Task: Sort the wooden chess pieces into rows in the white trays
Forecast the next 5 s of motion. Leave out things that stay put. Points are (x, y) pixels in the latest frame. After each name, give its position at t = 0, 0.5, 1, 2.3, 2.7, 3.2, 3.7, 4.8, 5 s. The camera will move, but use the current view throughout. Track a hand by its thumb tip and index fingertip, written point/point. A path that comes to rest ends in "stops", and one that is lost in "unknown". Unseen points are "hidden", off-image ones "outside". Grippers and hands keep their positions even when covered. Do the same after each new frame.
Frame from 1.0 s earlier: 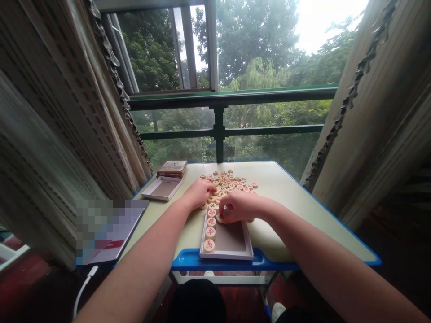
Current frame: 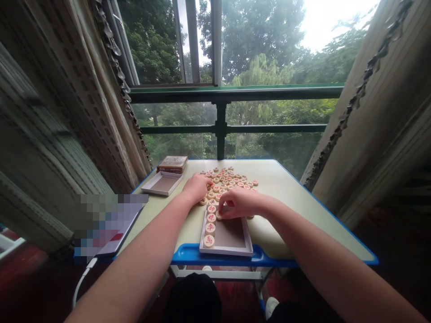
round wooden chess piece with red character: hidden hidden hidden hidden hidden hidden (225, 168) (226, 189) (223, 197)
left hand: (204, 186)/(213, 185) (206, 185)/(214, 185) (208, 183)/(215, 180) (211, 180)/(216, 179) (207, 181)/(215, 176) (202, 181)/(209, 176) stops
right hand: (224, 217)/(222, 213) (223, 217)/(222, 213) (223, 197)/(224, 197) (227, 176)/(227, 175) (220, 175)/(221, 172) (219, 176)/(218, 175) (223, 176)/(222, 173) (227, 192)/(223, 189) (226, 201)/(220, 196)

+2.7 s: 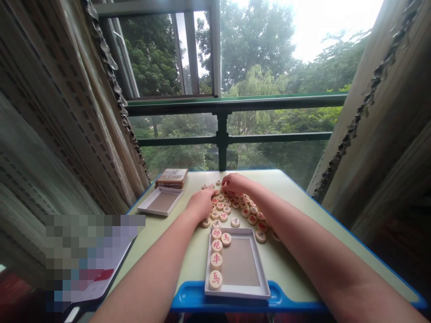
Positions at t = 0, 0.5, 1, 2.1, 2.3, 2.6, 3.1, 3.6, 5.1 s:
round wooden chess piece with red character: hidden hidden (227, 182) (232, 210) (228, 220) (226, 234) stops
left hand: (209, 198)/(217, 192) (203, 198)/(211, 191) stops
right hand: (223, 190)/(223, 186) (221, 192)/(220, 189) (226, 191)/(225, 188) (232, 214)/(228, 210) (232, 225)/(224, 218) (229, 241)/(223, 235) (230, 242)/(226, 235) (229, 246)/(225, 236) (229, 244)/(225, 231)

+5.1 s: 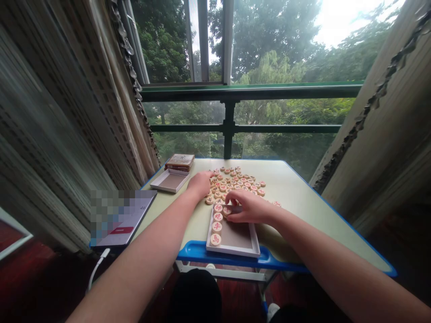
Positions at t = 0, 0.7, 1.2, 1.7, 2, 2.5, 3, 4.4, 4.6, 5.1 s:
left hand: (208, 180)/(214, 176) (208, 181)/(215, 176) (208, 181)/(215, 176) (209, 181)/(216, 178) (210, 181)/(217, 179) (211, 182)/(218, 180) (211, 182)/(219, 179) (225, 188)/(224, 188) stops
right hand: (230, 216)/(227, 206) (233, 214)/(233, 207) (232, 212)/(231, 206) (234, 210)/(231, 202) (232, 213)/(229, 206) (228, 214)/(225, 207) (230, 202)/(228, 198) (229, 221)/(222, 205) (227, 211)/(224, 200) (232, 195)/(227, 197)

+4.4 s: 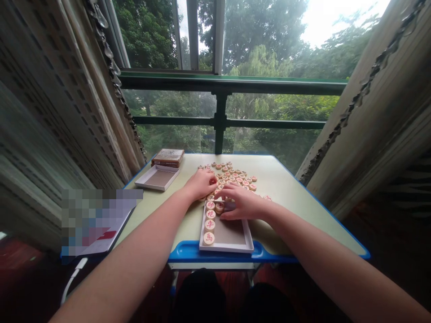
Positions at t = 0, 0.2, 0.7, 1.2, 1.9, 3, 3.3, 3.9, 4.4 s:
right hand: (222, 218)/(214, 202) (220, 209)/(216, 197) (224, 192)/(220, 194) (227, 192)/(230, 191) (232, 184)/(233, 182) (234, 187)/(237, 187) (239, 186)/(231, 187) (246, 198)/(247, 194) (241, 197)/(239, 193)

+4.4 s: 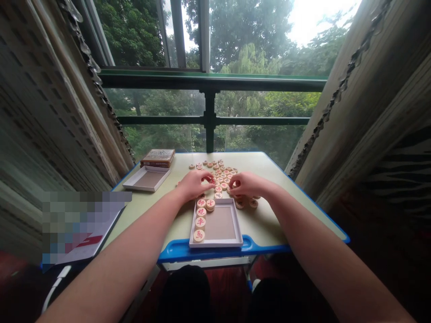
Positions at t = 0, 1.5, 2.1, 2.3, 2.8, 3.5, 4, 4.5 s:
right hand: (232, 192)/(230, 189) (248, 187)/(245, 182) (251, 193)/(252, 191) (250, 196)/(252, 194) (258, 197)/(256, 192) (228, 184)/(230, 182) (242, 173)/(242, 173) (248, 177)/(248, 176)

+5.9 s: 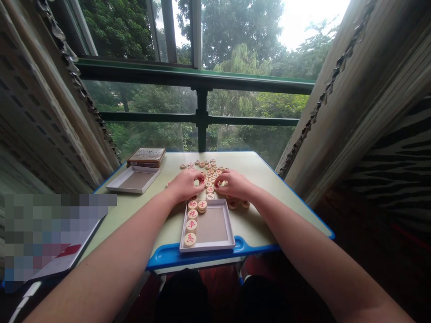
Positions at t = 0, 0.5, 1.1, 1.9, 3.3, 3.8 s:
left hand: (204, 185)/(205, 181) (202, 186)/(202, 184) (189, 174)/(191, 170) (194, 178)/(197, 179) (204, 186)/(201, 184) (204, 183)/(204, 180)
right hand: (215, 188)/(215, 186) (217, 190)/(216, 186) (240, 180)/(238, 177) (217, 189)/(215, 188) (219, 191)/(216, 189) (223, 190)/(219, 188)

